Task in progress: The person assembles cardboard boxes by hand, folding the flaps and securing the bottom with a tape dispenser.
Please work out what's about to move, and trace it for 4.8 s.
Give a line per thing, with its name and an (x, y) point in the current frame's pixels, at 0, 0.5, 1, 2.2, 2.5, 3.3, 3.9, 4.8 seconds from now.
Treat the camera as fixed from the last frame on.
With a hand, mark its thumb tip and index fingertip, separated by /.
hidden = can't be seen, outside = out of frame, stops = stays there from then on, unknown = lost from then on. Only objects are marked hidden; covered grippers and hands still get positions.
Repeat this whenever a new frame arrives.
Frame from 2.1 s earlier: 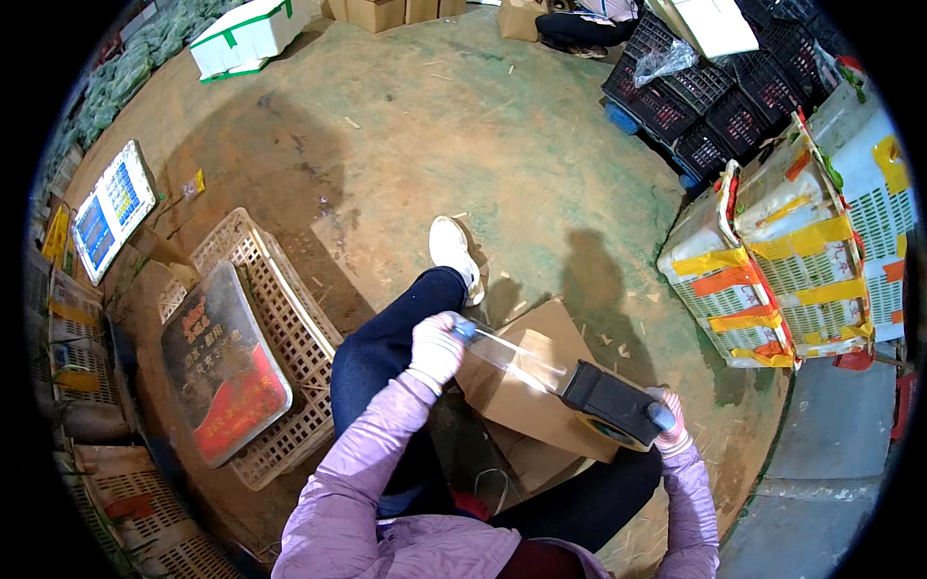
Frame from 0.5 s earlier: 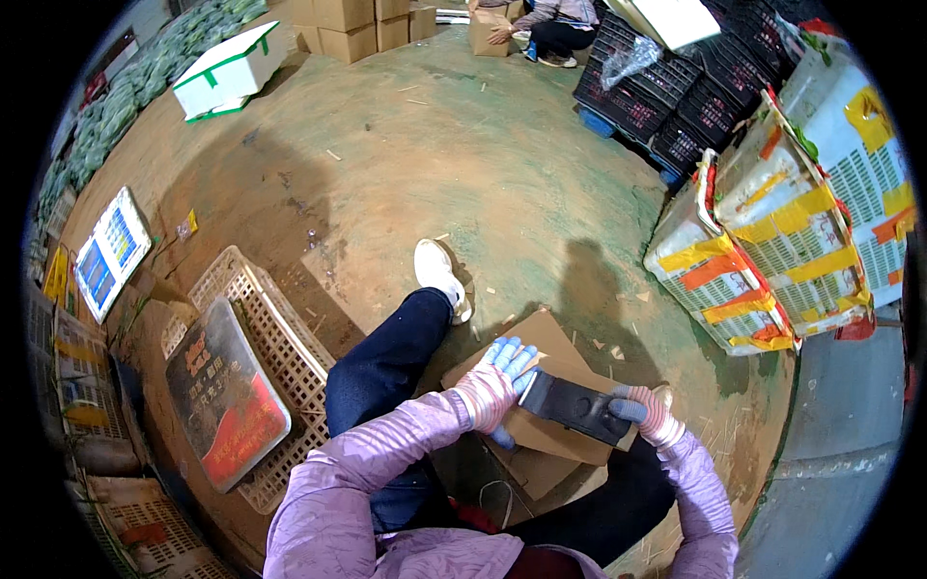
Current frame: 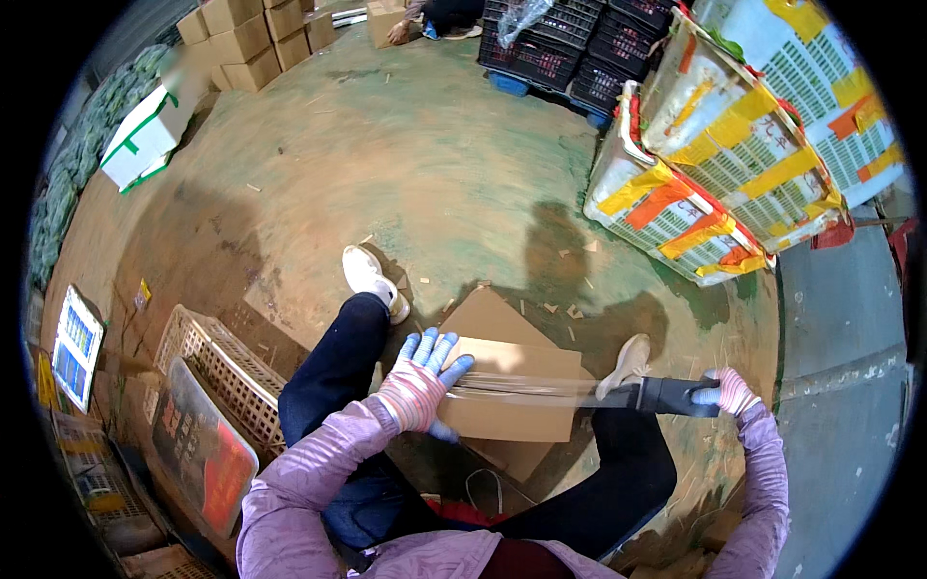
black tape dispenser with tape roll: (669, 395) (592, 391) (560, 386) (573, 393) (573, 393) (580, 401) (562, 392) (570, 418)
brown cardboard box: (504, 391) (500, 389) (491, 385) (463, 378) (629, 324) hidden hidden hidden
brown cardboard box: (490, 321) (490, 321) (490, 321) (490, 321) (490, 321) (490, 321) (487, 377) (533, 331)
left hand: (452, 432)/(464, 357) (447, 441)/(472, 384) (435, 437)/(459, 386) (346, 311)/(373, 316) (441, 357)/(474, 384) (409, 361)/(398, 359) (412, 386)/(390, 379) (445, 400)/(446, 409)
right hand: (692, 400)/(697, 393) (584, 376)/(603, 375) (572, 360)/(569, 373) (541, 376)/(527, 367) (710, 392)/(705, 384) (588, 395)/(589, 387) (530, 402)/(552, 402) (538, 373)/(543, 361)

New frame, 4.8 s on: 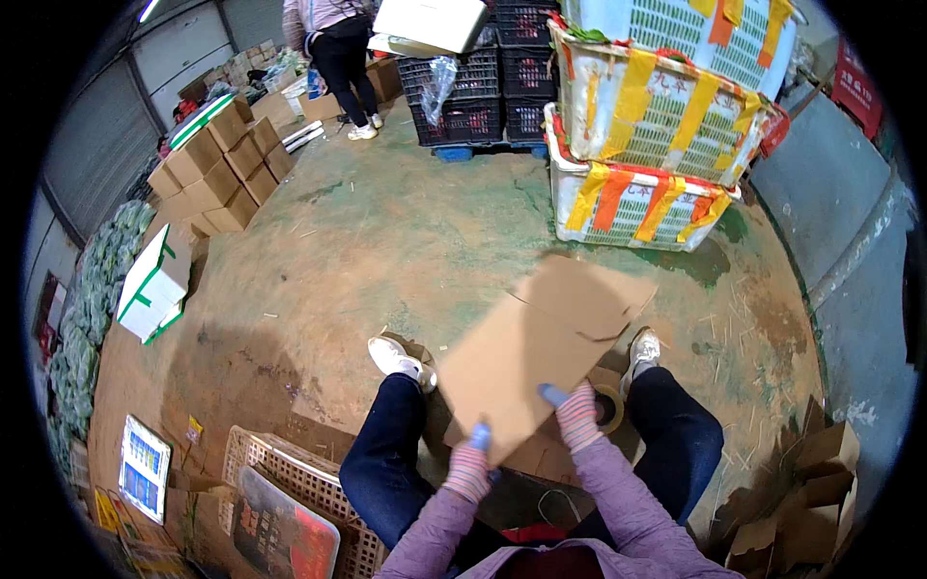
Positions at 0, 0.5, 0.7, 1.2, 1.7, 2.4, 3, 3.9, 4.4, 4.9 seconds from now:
brown cardboard box: (539, 352) (534, 396) (544, 395) (501, 412) (537, 396) (516, 416) (519, 400) (513, 401) (510, 410) (537, 401)
left hand: (483, 432)/(488, 441) (564, 432)/(536, 400) (559, 423)/(534, 398) (450, 372)/(440, 383) (485, 388)/(474, 383) (494, 386)/(485, 354) (462, 428)/(456, 425) (529, 436)/(528, 419) (534, 446)/(536, 429) (468, 404)/(455, 381)
right hand: (553, 382)/(554, 372) (537, 405)/(546, 401) (545, 405)/(563, 388) (561, 463)/(575, 416) (585, 374)/(618, 342) (591, 387)/(594, 384) (577, 380)/(583, 378) (575, 397)/(589, 366) (549, 399)/(543, 379) (583, 370)/(582, 355)

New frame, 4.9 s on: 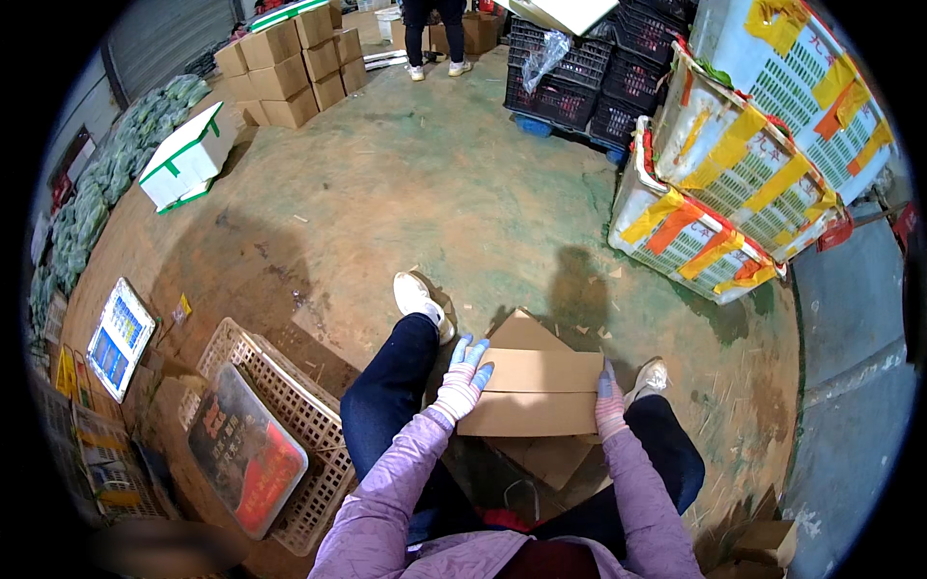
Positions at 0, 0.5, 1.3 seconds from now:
black tape dispenser with tape roll: hidden (589, 417) (636, 337)
brown cardboard box: (533, 392) (513, 397) (520, 396)
right hand: (580, 375)/(582, 361) (562, 419)/(570, 419) (647, 351)/(642, 352)

